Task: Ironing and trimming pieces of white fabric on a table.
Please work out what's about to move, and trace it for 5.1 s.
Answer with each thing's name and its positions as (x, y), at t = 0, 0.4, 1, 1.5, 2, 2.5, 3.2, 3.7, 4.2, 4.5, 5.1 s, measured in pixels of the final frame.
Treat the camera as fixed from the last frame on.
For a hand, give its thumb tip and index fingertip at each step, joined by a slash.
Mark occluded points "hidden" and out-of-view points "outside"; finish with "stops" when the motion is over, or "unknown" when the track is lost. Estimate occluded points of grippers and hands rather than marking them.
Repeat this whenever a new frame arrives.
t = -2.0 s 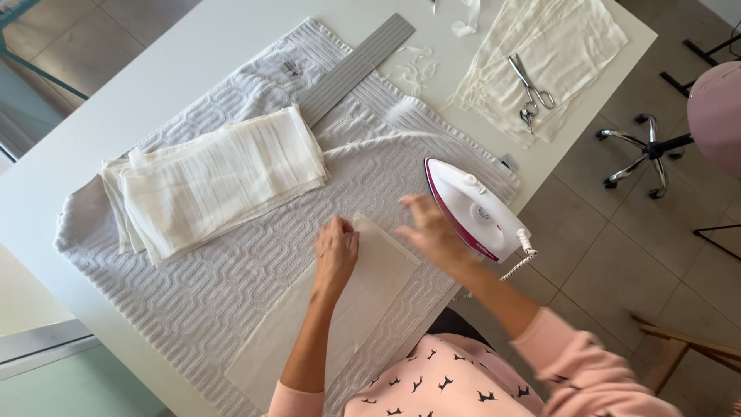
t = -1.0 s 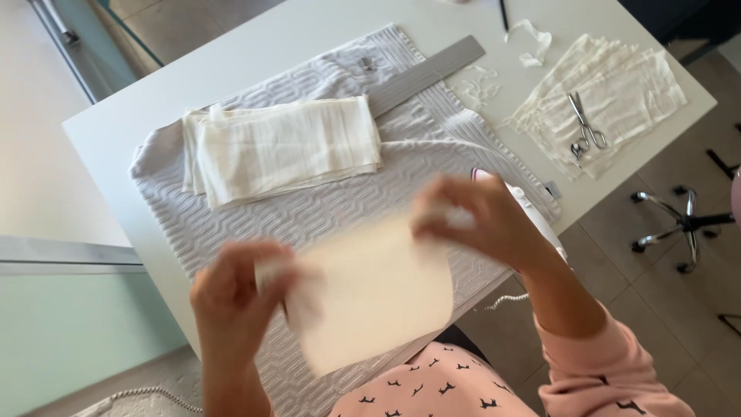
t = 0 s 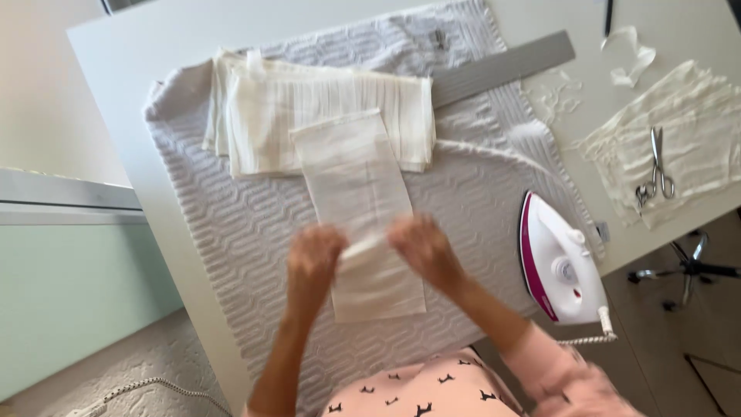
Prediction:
white and magenta iron: (560, 259) (560, 259) (560, 259) (560, 259) (560, 260) (504, 301) (480, 306) (464, 312) (443, 320) (429, 326) (410, 328)
left hand: (331, 240)/(338, 239) (353, 327)/(355, 315) (416, 335)/(413, 321) (423, 315)/(421, 313) (422, 313)/(420, 311) (426, 314)/(424, 316) (383, 333)/(381, 332) (365, 335)/(358, 338) (360, 334)/(353, 341) (358, 334)/(351, 341) (314, 358)/(316, 346)
right hand: (394, 236)/(393, 232) (424, 311)/(417, 308) (431, 316)/(434, 313) (428, 309)/(435, 305) (558, 259)/(593, 232) (509, 329)/(514, 301) (480, 331)/(490, 311) (464, 338)/(476, 318) (441, 350)/(453, 327) (425, 353)/(438, 330) (402, 356)/(415, 333)

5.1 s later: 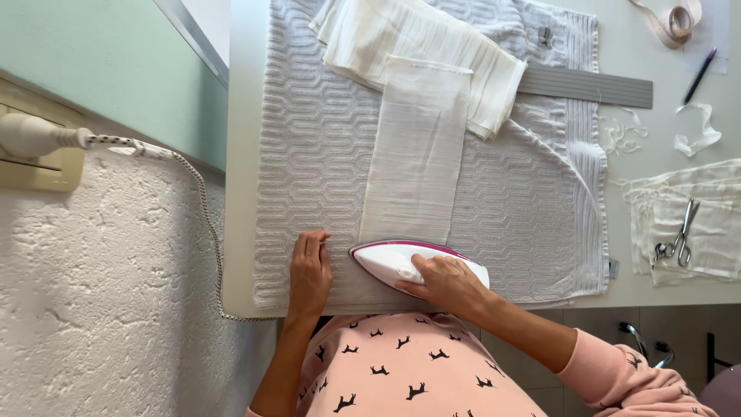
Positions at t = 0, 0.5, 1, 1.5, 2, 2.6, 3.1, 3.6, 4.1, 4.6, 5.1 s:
white and magenta iron: (415, 266) (425, 266) (460, 277) (489, 285) (471, 281) (421, 267) (407, 264) (406, 263) (404, 262) (421, 263) (472, 271)
left hand: (325, 247)/(333, 235) (348, 272)/(358, 261) (354, 274)/(364, 262) (354, 274)/(367, 262) (350, 278)/(362, 263) (327, 273)/(335, 259) (317, 265)/(312, 239) (316, 265)/(312, 238) (315, 264)/(312, 237) (345, 275)/(350, 249) (359, 274)/(360, 250)
right hand: (400, 284)/(418, 272) (412, 281)/(429, 272) (450, 290)/(468, 282) (483, 296)/(500, 291) (461, 299)/(481, 284) (406, 285)/(426, 273) (389, 280)/(409, 269) (390, 279)/(409, 270) (388, 278)/(408, 264) (405, 276)/(424, 268) (468, 277)/(490, 272)

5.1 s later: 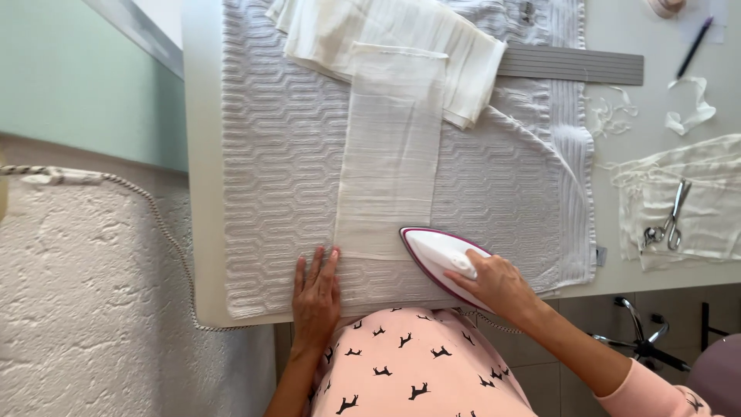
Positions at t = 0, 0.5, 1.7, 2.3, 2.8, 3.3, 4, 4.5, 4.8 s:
white and magenta iron: (455, 265) (534, 245) stops
white fabric rectangle: (390, 153) (390, 153) (383, 160) (384, 166) (385, 34) (400, 41) stops
wrinkled white fabric rectangle: hidden hidden hidden hidden hidden outside (698, 224) outside outside
metal scissors: (671, 218) (671, 218) (671, 218) (671, 218) (671, 218) (683, 215) (725, 270) outside outside
left hand: (335, 277)/(334, 253) (348, 266)/(354, 252) (345, 218)/(330, 194) (344, 246)/(343, 243) outside outside (656, 199)/(660, 181) outside (693, 126)/(714, 123)
right hand: (447, 276)/(472, 269) (523, 235)/(549, 226) (415, 198)/(423, 189) (381, 49)/(385, 46) (497, 54)/(494, 61) (682, 184)/(682, 184) (727, 265)/(722, 270) outside outside

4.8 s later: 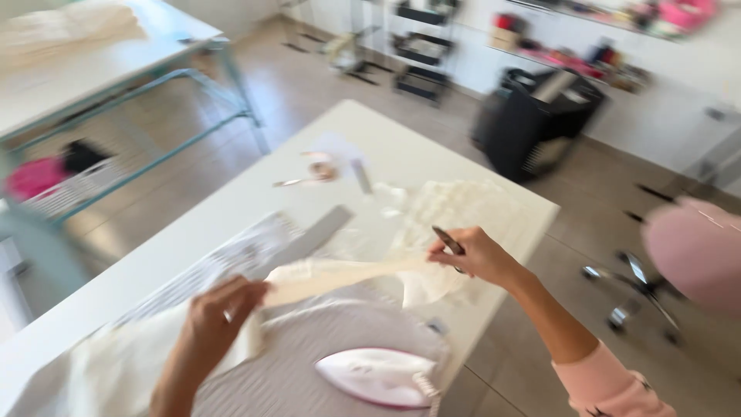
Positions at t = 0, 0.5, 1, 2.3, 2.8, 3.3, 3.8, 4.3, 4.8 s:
wrinkled white fabric rectangle: (353, 279) outside outside outside outside outside outside outside outside
metal scissors: (452, 246) (261, 315) outside outside (452, 260) (444, 265) (436, 270) stops
left hand: (266, 301)/(274, 289) outside outside outside (358, 262)/(358, 257) outside outside outside outside
right hand: (429, 259)/(430, 257) (253, 338)/(270, 328) outside outside (459, 281)/(453, 254) (394, 270)/(384, 247) (241, 369)/(239, 361) outside (278, 408)/(276, 395)

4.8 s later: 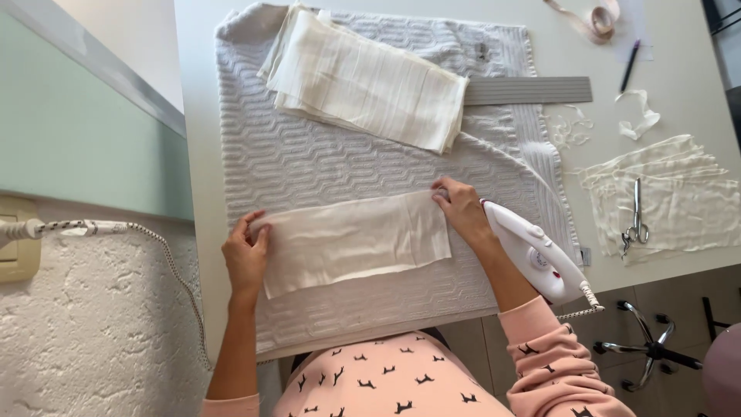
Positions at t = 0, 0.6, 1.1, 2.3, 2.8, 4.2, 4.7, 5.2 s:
white and magenta iron: (535, 253) (535, 253) (535, 253) (462, 260) (437, 246) (335, 231) (305, 279) (396, 253)
left hand: (268, 230)/(263, 217) (279, 273)/(259, 266) (270, 286)/(252, 277) (410, 217)/(398, 200) (366, 217)/(351, 221) (235, 247)/(229, 237) (206, 302)/(200, 286) (323, 243)/(300, 215)
right hand: (432, 200)/(435, 190) (443, 238)/(448, 233) (453, 256)/(463, 243) (460, 253)/(472, 267) (436, 247)/(452, 256) (328, 244)/(347, 241) (300, 291)/(322, 277) (393, 257)/(410, 250)

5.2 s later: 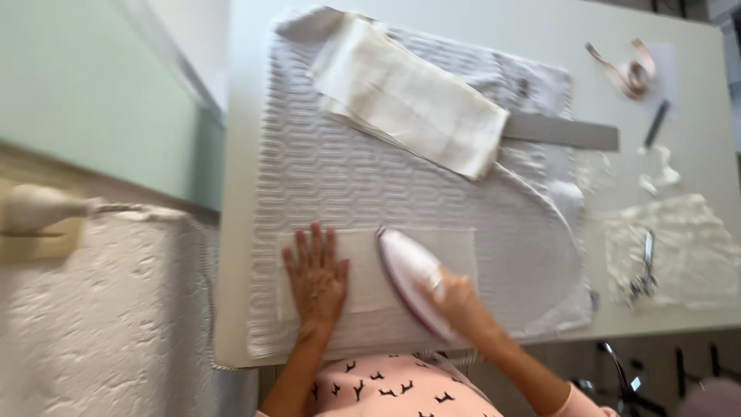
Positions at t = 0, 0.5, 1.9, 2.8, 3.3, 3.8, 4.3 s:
white and magenta iron: (417, 280) (520, 283) (553, 281) (553, 281) (553, 281) (554, 307) (510, 358)
wrinkled white fabric rectangle: (370, 273) (370, 273) (413, 278) (416, 282) (402, 278) (392, 276) (392, 276)
left hand: (348, 260)/(331, 229) (351, 262)/(338, 230) (485, 244)/(494, 240) (486, 243)/(489, 246) (498, 296)/(489, 242) (493, 297)/(488, 241) (492, 289)/(486, 238)
right hand: (418, 286)/(432, 280) (525, 272)/(531, 291) (473, 297)/(479, 298) (492, 304)/(493, 303) (493, 303)/(494, 304) (561, 296)/(568, 312) (511, 362)/(522, 375)

